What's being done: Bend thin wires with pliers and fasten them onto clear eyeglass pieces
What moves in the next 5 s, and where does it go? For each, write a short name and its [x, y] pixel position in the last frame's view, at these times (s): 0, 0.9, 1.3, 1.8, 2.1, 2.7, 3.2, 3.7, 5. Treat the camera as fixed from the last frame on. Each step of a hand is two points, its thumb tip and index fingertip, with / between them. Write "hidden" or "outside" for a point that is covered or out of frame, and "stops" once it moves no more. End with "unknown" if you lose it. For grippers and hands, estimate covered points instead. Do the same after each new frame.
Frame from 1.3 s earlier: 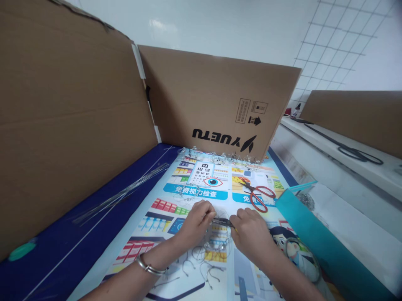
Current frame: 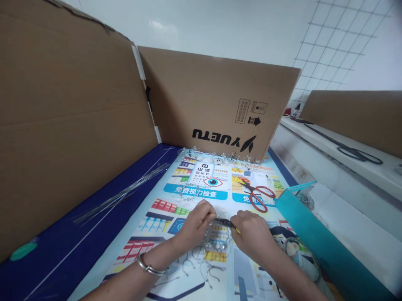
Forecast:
yellow-handled pliers: [229, 223] [230, 223] [230, 224] [239, 214] [235, 212] [232, 213] [231, 214] [230, 216] [229, 219]
left hand: [215, 213]/[213, 220] [216, 212]/[217, 218] [217, 213]/[217, 220] [212, 208]/[213, 213] [213, 210]/[214, 214] [216, 212]/[216, 217] [217, 214]/[217, 219] [220, 219]/[219, 225] [218, 224]/[222, 227]
right hand: [235, 227]/[236, 229] [236, 225]/[238, 228] [236, 226]/[237, 229] [238, 217]/[242, 220] [229, 222]/[233, 220] [231, 222]/[227, 215] [230, 224]/[226, 216] [229, 226]/[227, 220] [227, 230]/[224, 218]

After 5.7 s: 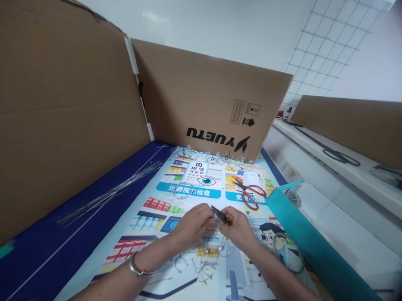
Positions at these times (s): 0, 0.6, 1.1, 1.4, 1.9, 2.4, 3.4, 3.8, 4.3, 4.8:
left hand: [212, 218]/[212, 224] [210, 216]/[212, 220] [205, 218]/[208, 220] [207, 219]/[212, 223] [209, 209]/[211, 215] [209, 211]/[211, 216] [209, 215]/[211, 220] [212, 216]/[212, 221] [210, 220]/[214, 227] [210, 220]/[213, 226]
right hand: [223, 224]/[221, 219] [220, 225]/[219, 216] [219, 227]/[217, 215] [220, 227]/[217, 216] [225, 217]/[220, 212] [233, 216]/[226, 209] [232, 216]/[228, 216] [234, 217]/[230, 218] [236, 220]/[235, 223] [237, 218]/[237, 221]

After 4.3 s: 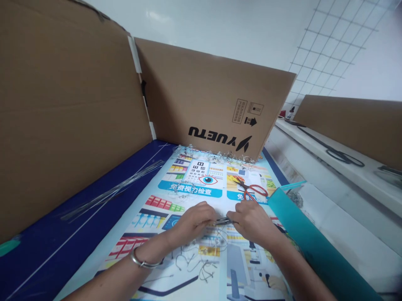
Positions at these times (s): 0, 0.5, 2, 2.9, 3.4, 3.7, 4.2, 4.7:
yellow-handled pliers: [227, 221] [228, 219] [226, 223] [227, 215] [224, 219] [226, 213] [222, 222] [223, 255]
clear wired eyeglass piece: [214, 233] [214, 233] [213, 234] [211, 229] [208, 230] [207, 226] [207, 226] [206, 222]
left hand: [211, 218]/[215, 225] [211, 219]/[214, 225] [211, 223]/[217, 230] [210, 215]/[214, 219] [208, 214]/[210, 216] [205, 210]/[208, 212] [204, 207]/[206, 211] [202, 203]/[204, 206]
right hand: [237, 219]/[236, 222] [239, 217]/[238, 220] [234, 221]/[234, 224] [235, 217]/[229, 212] [224, 221]/[224, 223] [226, 216]/[222, 207] [222, 225]/[222, 221] [231, 255]/[235, 253]

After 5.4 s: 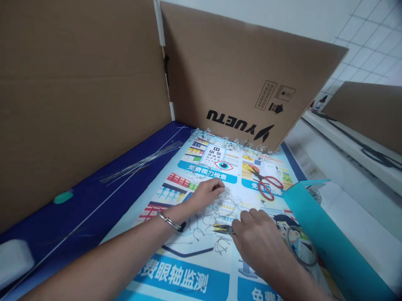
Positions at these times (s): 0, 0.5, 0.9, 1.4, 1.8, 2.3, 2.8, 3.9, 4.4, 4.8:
yellow-handled pliers: [229, 229] [221, 232] [219, 228] [220, 241] [238, 213] [245, 207] [245, 207] [245, 208] [250, 207] [252, 205]
clear wired eyeglass piece: [223, 207] [223, 206] [223, 208] [225, 210] [225, 213] [227, 212] [229, 212] [228, 211] [232, 219] [235, 219]
thin curved wire: hidden hidden hidden [206, 243] [227, 201] [238, 190] [236, 192] [233, 196] [241, 208] [242, 209]
left hand: [222, 189]/[224, 191] [223, 188]/[225, 189] [224, 190]/[226, 192] [225, 193]/[229, 195] [225, 199]/[230, 202] [224, 198]/[231, 200] [232, 191]/[237, 192] [230, 191]/[229, 198] [241, 205]/[238, 212] [241, 209]/[238, 210]
right hand: [238, 231]/[238, 233] [233, 235]/[230, 234] [230, 229]/[227, 231] [229, 239]/[229, 242] [234, 218]/[237, 224] [242, 213]/[242, 217] [242, 213]/[243, 218] [242, 211]/[249, 220] [244, 210]/[243, 216] [246, 210]/[245, 213]

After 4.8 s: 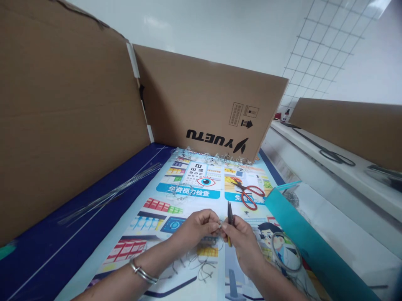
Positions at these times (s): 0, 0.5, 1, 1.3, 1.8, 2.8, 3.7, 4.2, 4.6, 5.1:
yellow-handled pliers: [231, 218] [228, 222] [228, 221] [226, 222] [226, 223] [217, 235] [222, 231] [224, 229] stops
clear wired eyeglass piece: [215, 236] [213, 236] [213, 237] [212, 238] [212, 238] [204, 230] [206, 231] [208, 234] stops
thin curved wire: [221, 224] [219, 225] [219, 224] [219, 225] [219, 225] [209, 211] [210, 213] stops
left hand: [219, 225]/[218, 226] [218, 222]/[216, 227] [220, 221]/[217, 226] [219, 222]/[218, 229] [216, 223]/[218, 229] [205, 208]/[208, 211] [206, 211]/[209, 213] [208, 217]/[212, 217] stops
right hand: [225, 224]/[225, 227] [221, 227]/[224, 232] [222, 227]/[224, 231] [219, 229]/[222, 231] [219, 230]/[224, 231] [213, 239]/[216, 251] [221, 234]/[226, 242] [222, 231]/[226, 239] stops

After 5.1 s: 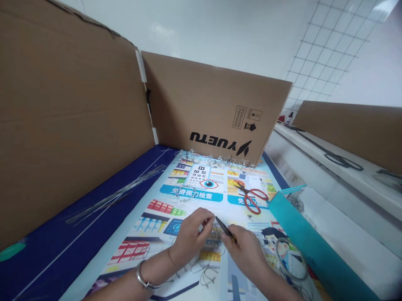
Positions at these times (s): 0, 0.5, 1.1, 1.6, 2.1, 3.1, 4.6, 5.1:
left hand: [210, 220]/[214, 221] [212, 220]/[216, 221] [212, 214]/[215, 221] [209, 209]/[214, 216] [212, 210]/[214, 218] stops
right hand: [226, 234]/[229, 241] [228, 234]/[231, 238] [229, 234]/[231, 236] [229, 231]/[231, 232] [228, 230]/[231, 232] [231, 228]/[233, 229] [224, 239]/[219, 259] [222, 239]/[221, 254]

